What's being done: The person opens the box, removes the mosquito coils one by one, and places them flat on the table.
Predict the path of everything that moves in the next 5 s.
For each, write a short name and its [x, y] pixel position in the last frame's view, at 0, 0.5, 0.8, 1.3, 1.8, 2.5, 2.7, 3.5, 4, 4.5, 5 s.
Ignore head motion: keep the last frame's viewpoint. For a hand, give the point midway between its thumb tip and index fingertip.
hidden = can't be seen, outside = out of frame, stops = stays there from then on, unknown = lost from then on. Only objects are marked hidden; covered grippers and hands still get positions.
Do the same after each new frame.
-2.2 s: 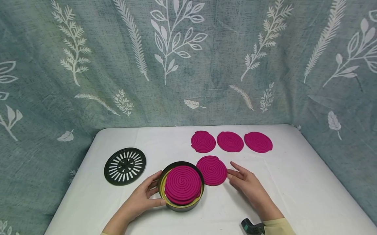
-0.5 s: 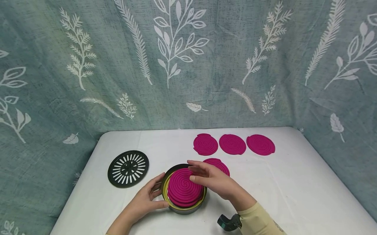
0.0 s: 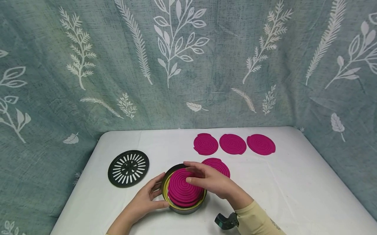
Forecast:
right hand: [190, 169] [187, 169] [186, 171] [188, 173] [190, 169] [193, 166] [195, 165] [197, 163] [196, 166] [192, 174] [194, 174]

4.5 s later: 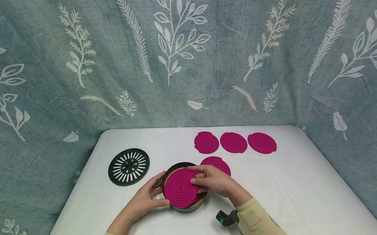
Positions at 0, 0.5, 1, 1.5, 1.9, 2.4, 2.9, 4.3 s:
magenta spiral mosquito coil: [181, 188] [182, 188] [190, 178] [208, 171] [222, 167] [234, 165] [241, 165] [246, 168]
right hand: [193, 173] [195, 173] [206, 166] [224, 161] [239, 160] [250, 160] [256, 160] [262, 162]

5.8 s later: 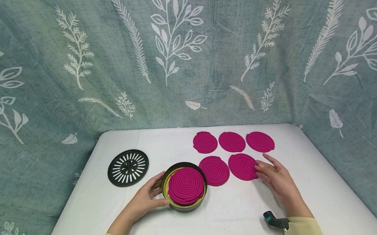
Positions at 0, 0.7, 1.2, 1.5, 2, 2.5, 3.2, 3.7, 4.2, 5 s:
right hand: [262, 158] [210, 156] [196, 161] [191, 162] [184, 167] [186, 165] [192, 163] [200, 160] [200, 161] [197, 169]

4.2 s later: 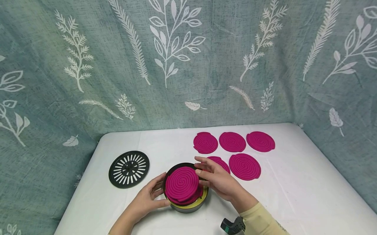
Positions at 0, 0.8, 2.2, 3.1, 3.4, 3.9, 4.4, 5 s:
magenta spiral mosquito coil: [183, 183] [182, 188] [184, 184] [208, 170] [217, 170] [233, 167] [242, 165] [255, 163]
right hand: [200, 162] [197, 170] [198, 171] [222, 162] [233, 162] [248, 162] [258, 161] [271, 161]

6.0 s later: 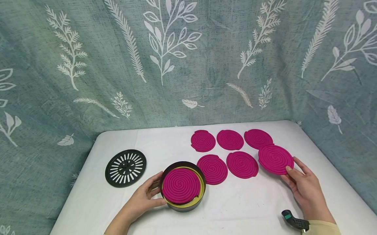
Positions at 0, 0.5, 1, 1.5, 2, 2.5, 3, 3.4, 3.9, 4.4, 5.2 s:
right hand: [291, 159] [291, 161] [291, 162] [292, 163] [294, 165] [297, 166] [298, 165] [290, 159] [272, 150] [250, 147] [215, 151]

